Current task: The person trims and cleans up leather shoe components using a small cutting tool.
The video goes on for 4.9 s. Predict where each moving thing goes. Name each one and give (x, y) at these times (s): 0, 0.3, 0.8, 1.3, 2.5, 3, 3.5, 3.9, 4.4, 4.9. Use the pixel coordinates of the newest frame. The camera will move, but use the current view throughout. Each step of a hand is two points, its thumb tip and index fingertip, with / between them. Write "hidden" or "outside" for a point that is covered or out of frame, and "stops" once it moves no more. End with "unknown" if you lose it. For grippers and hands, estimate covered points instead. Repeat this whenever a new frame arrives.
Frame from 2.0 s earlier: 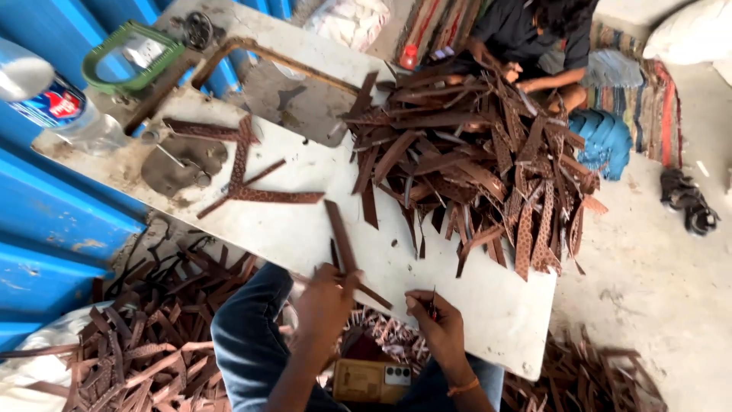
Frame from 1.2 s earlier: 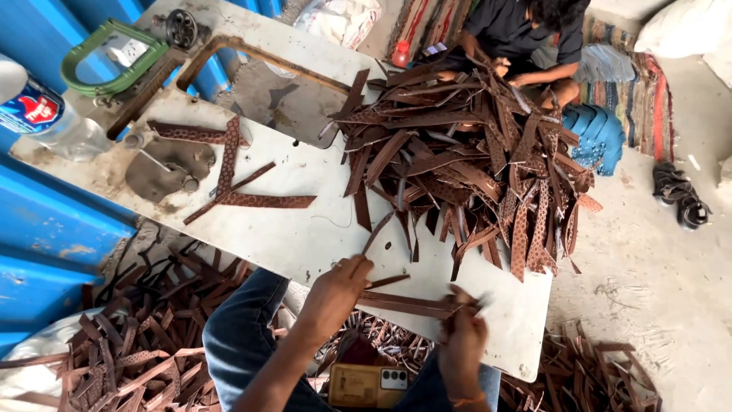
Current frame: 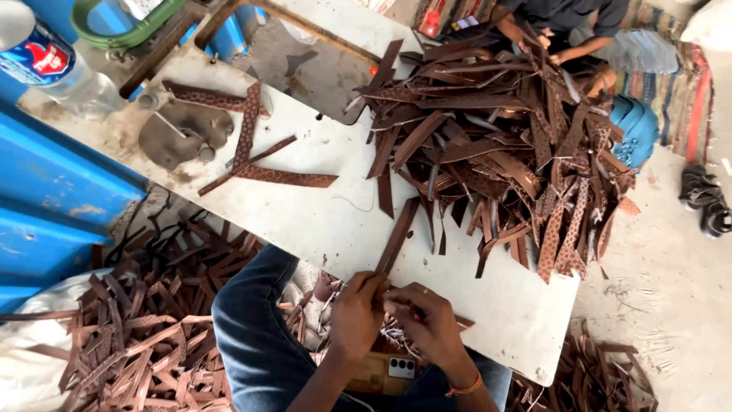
small thread snips: (406, 307) (405, 300) (392, 288) (387, 286) (385, 281) (385, 285) (383, 284) (388, 288) stops
left hand: (383, 306)/(384, 278) (375, 279)/(377, 278) (374, 277)/(372, 277) (370, 276)/(370, 276) (372, 280)/(370, 279) (366, 276)/(369, 279) (367, 280)/(369, 281) (366, 280)/(363, 278) (361, 279)/(361, 280) (354, 276)/(363, 280)
right hand: (391, 309)/(392, 298) (398, 306)/(404, 289) (402, 296)/(403, 282) (396, 293)/(398, 282) (394, 289)/(394, 278) (395, 293)/(395, 282) (389, 293)/(390, 284) (393, 293)/(394, 281) (393, 293)/(394, 278) (396, 288)/(400, 286)

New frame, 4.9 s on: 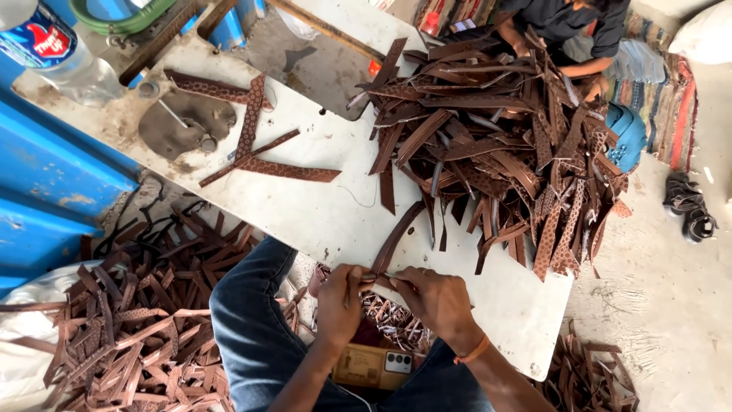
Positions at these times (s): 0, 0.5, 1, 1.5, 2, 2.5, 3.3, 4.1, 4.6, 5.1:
small thread snips: (395, 278) (385, 277) (393, 286) (375, 271) (389, 301) (414, 305) (450, 310) hidden hidden (417, 294)
brown leather sandal strap: (379, 268) (378, 266) (367, 263) (369, 262) (373, 285) (295, 331) hidden hidden hidden hidden
brown leather sandal strap: (422, 134) (422, 134) (422, 134) (422, 134) (422, 134) (422, 134) (435, 147) (354, 244) (377, 252) (392, 260)
left hand: (357, 269)/(366, 273) (358, 268)/(363, 272) (351, 271)/(353, 273) (353, 270)/(356, 267) (300, 278)/(312, 273) (302, 343)/(303, 335) (419, 164)/(419, 167) (352, 302)/(358, 294) (364, 291)/(363, 276) (389, 289)/(386, 269)
right hand: (398, 282)/(402, 281) (390, 286)/(393, 278) (384, 290)/(390, 274) (377, 278)/(383, 270) (398, 309)/(401, 289) (292, 336)/(278, 311) (432, 297)/(429, 290) (397, 286)/(396, 274) (416, 283)/(413, 264) (429, 304)/(415, 286)

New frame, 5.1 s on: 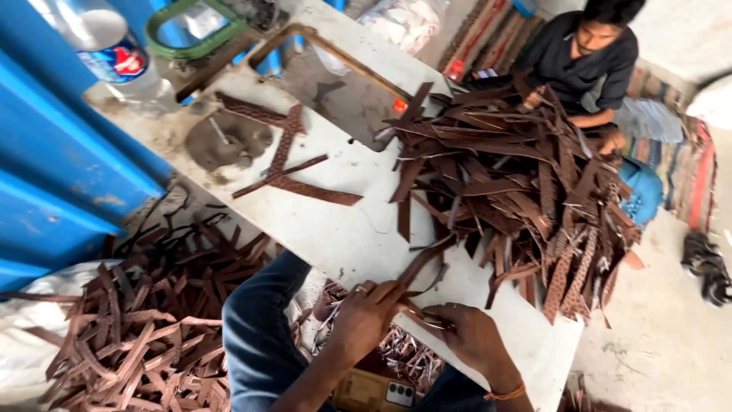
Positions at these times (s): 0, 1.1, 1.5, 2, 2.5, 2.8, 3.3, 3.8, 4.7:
small thread snips: (428, 317) (416, 311) (416, 315) (408, 307) (407, 305) (405, 305) (403, 304) (406, 302) (410, 301)
left hand: (402, 308)/(400, 288) (396, 297)/(395, 296) (395, 299)/(396, 295) (394, 299)/(395, 295) (391, 295)/(391, 293) stops
right hand: (439, 328)/(426, 309) (412, 309)/(421, 309) (416, 322)/(419, 300) (416, 317)/(415, 299) (412, 313)/(411, 298) (415, 317)/(413, 298) (410, 312)/(411, 297) (414, 313)/(414, 294) (414, 310)/(417, 298)

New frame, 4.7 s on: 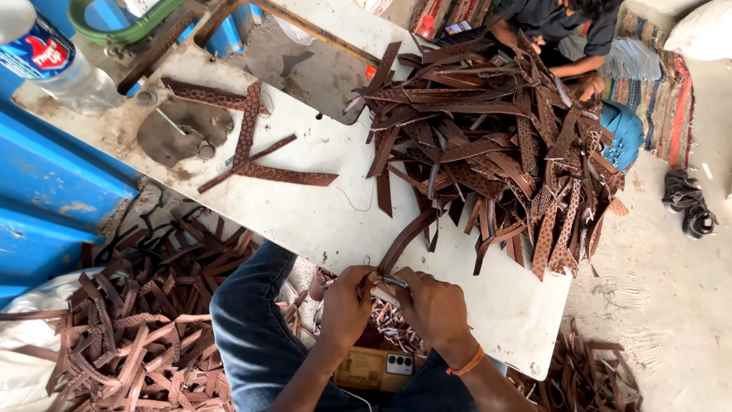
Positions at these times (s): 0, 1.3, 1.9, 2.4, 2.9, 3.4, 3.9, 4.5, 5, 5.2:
small thread snips: (395, 282) (389, 284) (387, 280) (380, 330) (394, 295) (383, 277) (385, 312) (376, 349) (418, 332) (433, 325)
brown leather sandal strap: (385, 265) (384, 270) (381, 268) (374, 300) (382, 269) (381, 263) (391, 291) (391, 319) hidden hidden
left hand: (373, 276)/(374, 270) (360, 277)/(361, 276) (354, 270)/(358, 274) (337, 309)/(342, 302) (355, 272)/(353, 270) (359, 277)/(359, 272) (353, 293)/(356, 289) (201, 321)/(215, 320) unknown
right hand: (399, 290)/(402, 277) (390, 290)/(395, 283) (383, 287)/(393, 280) (378, 332)/(382, 324) (393, 299)/(402, 276) (384, 287)/(395, 281) (381, 321)/(390, 301) (386, 367)/(384, 348) (381, 329)/(372, 307) (450, 307)/(439, 293)

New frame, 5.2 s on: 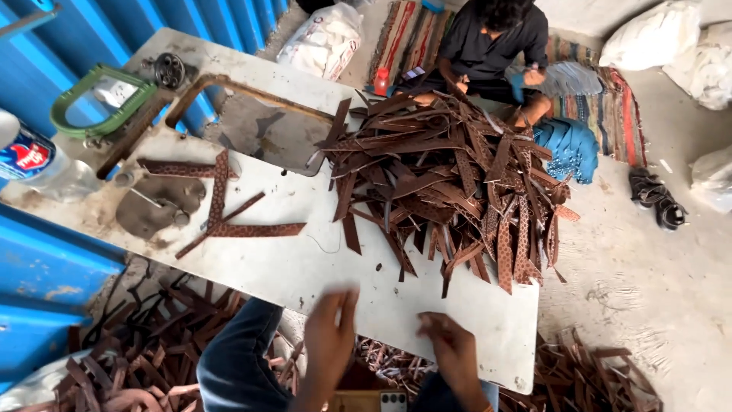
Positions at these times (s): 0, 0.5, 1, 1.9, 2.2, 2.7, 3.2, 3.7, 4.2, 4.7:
small thread snips: (411, 355) (445, 335) (461, 334) (363, 326) (384, 323) (369, 324) (354, 317) stops
brown leather sandal strap: hidden (344, 230) (338, 306) (350, 300) stops
left hand: (355, 298)/(352, 299) (328, 241)/(335, 223) (331, 306)/(324, 291) (355, 324)/(345, 311) (347, 315)/(348, 311) (345, 334)/(347, 311) (348, 336)/(345, 314) (349, 328)/(346, 312) (343, 320)/(344, 312) (336, 308)/(339, 307)
right hand: (425, 334)/(414, 322) (429, 331)/(420, 329) (445, 329)/(434, 325) (356, 321)/(357, 315) (380, 323)/(381, 309) (359, 327)/(364, 308) (366, 324)/(364, 310) (361, 321)/(362, 310) stops

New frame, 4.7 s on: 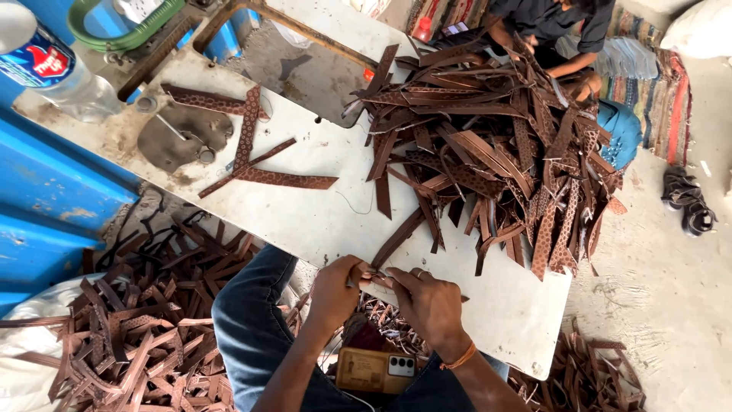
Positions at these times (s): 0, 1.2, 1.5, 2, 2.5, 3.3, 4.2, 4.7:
small thread snips: (382, 276) (380, 275) (389, 280) (389, 287) (387, 287) (382, 279) (386, 282) (397, 336)
brown leather sandal strap: (377, 262) (377, 261) (373, 266) (376, 270) (375, 268) (374, 266) (373, 269) (381, 304)
left hand: (361, 268)/(365, 268) (360, 277)/(367, 270) (355, 275)/(360, 269) (359, 281)/(357, 275) (359, 277)/(356, 273) (355, 278)/(355, 269) (335, 262)/(347, 265) (269, 309)/(283, 303)
right hand: (392, 285)/(390, 271) (388, 279)/(389, 270) (388, 285)/(390, 274) (385, 291)/(390, 276) (382, 291)/(390, 278) (381, 286)/(389, 276) (379, 286)/(391, 281) (386, 339)/(392, 318)

